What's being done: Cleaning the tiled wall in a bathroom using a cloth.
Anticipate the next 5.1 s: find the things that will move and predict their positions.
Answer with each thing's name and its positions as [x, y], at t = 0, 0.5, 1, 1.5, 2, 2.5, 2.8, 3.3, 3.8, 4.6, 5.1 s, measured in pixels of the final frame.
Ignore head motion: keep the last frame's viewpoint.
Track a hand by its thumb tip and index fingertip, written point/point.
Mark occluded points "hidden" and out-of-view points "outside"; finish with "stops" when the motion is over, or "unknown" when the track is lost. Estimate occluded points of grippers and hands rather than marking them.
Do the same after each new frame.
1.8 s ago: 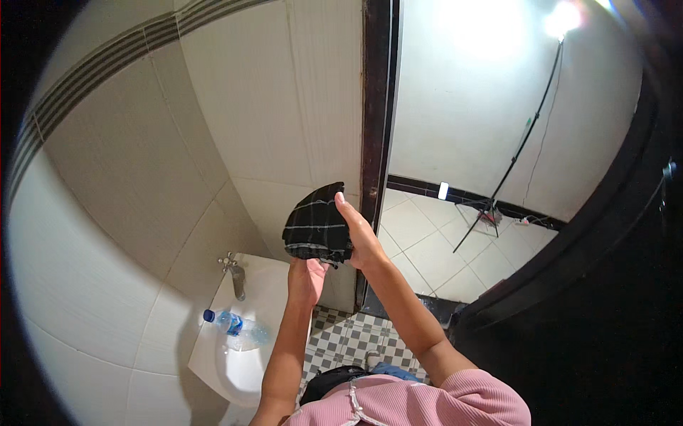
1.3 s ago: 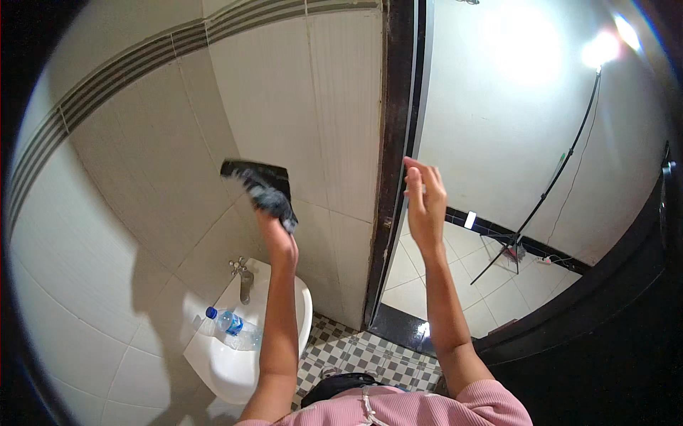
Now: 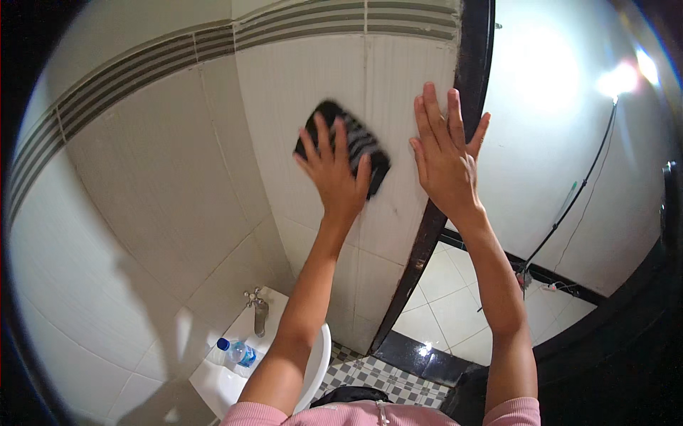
black striped cloth: [344, 147] [306, 94] [306, 182] [368, 217] [294, 205] [337, 187] [297, 213] [362, 156] [355, 218] [350, 117] [306, 221]
left hand: [362, 152]/[336, 119] [331, 89]/[297, 64] [316, 180]/[289, 159] [382, 220]/[358, 194] [295, 197]/[272, 190] [355, 193]/[331, 164] [293, 209]/[272, 200] [391, 163]/[366, 129] [376, 221]/[362, 194] [377, 129]/[360, 90] [308, 217]/[287, 205]
right hand: [414, 139]/[415, 98] [423, 243]/[420, 224] [399, 237]/[458, 203] [391, 236]/[452, 207] stops

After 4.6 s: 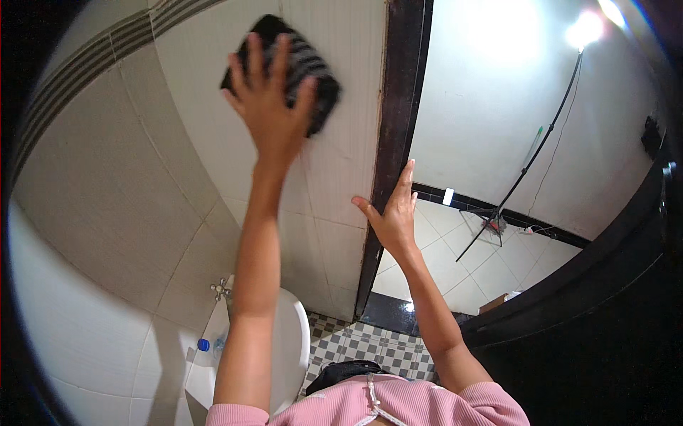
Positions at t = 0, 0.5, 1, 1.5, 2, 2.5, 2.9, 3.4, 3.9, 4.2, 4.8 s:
black striped cloth: [282, 75] [258, 197] [280, 95] [250, 194] [330, 227] [278, 239] [307, 234] [316, 208] [290, 115] [311, 143] [237, 157]
left hand: [314, 83]/[290, 43] [260, 192]/[236, 184] [309, 102]/[278, 70] [255, 191]/[230, 185] [333, 225]/[303, 216] [260, 237]/[255, 240] [291, 223]/[293, 223] [322, 208]/[293, 191] [321, 110]/[282, 84] [350, 152]/[324, 117] [250, 154]/[221, 141]

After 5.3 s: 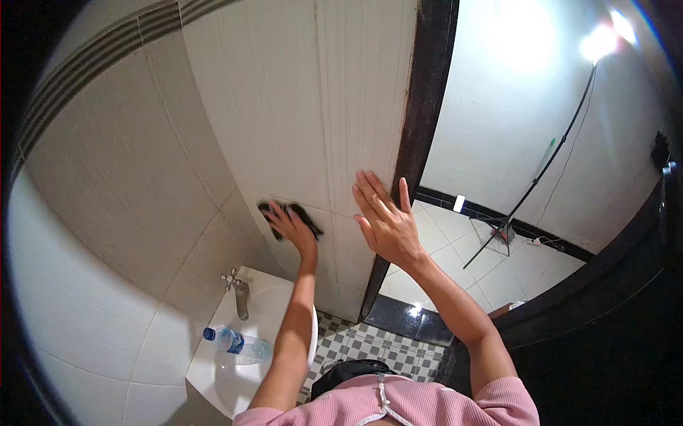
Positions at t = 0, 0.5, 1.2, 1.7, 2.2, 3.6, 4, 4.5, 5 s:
black striped cloth: [289, 218] [279, 224] [270, 216] [322, 233] [287, 211] [299, 241] [295, 131] [313, 235] [320, 242]
left hand: [289, 208]/[266, 202] [276, 215]/[256, 217] [267, 210]/[250, 209] [313, 228]/[300, 224] [286, 205]/[263, 200] [288, 227]/[273, 230] [317, 131]/[279, 109] [315, 230]/[290, 223] [303, 227]/[308, 225]
right hand: [358, 220]/[354, 189] [349, 224]/[343, 194] [348, 225]/[342, 193] [351, 223]/[345, 191] [349, 222]/[342, 191] [372, 228]/[358, 213] [380, 222]/[367, 204] [363, 216]/[348, 193] [364, 207]/[345, 187]

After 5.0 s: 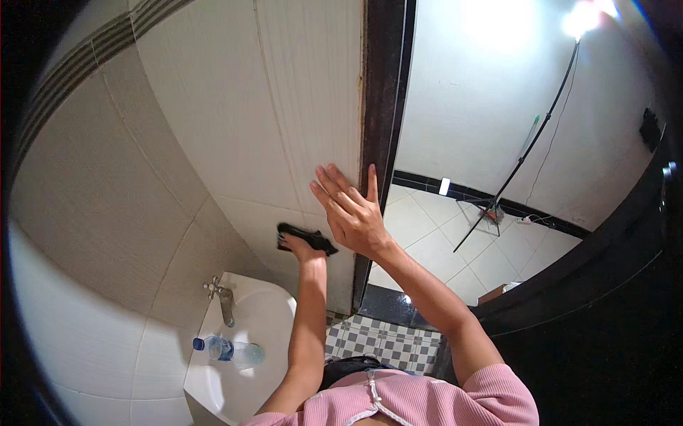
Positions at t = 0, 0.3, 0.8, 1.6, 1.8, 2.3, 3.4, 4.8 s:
black striped cloth: [305, 240] [261, 131] [284, 238] [234, 185] [273, 222] [214, 119] [284, 144] [260, 145]
left hand: [286, 226]/[293, 223] [270, 117]/[233, 108] [274, 232]/[264, 233] [241, 174]/[215, 166] [269, 212]/[247, 209] [227, 115]/[198, 98] [316, 152]/[293, 120] [283, 142]/[250, 120]
right hand: [341, 203]/[319, 184] [341, 204]/[318, 185] [341, 202]/[318, 184] [340, 203]/[317, 184] [342, 202]/[321, 182] [344, 201]/[321, 185] [350, 209]/[336, 191] [344, 208]/[338, 187]

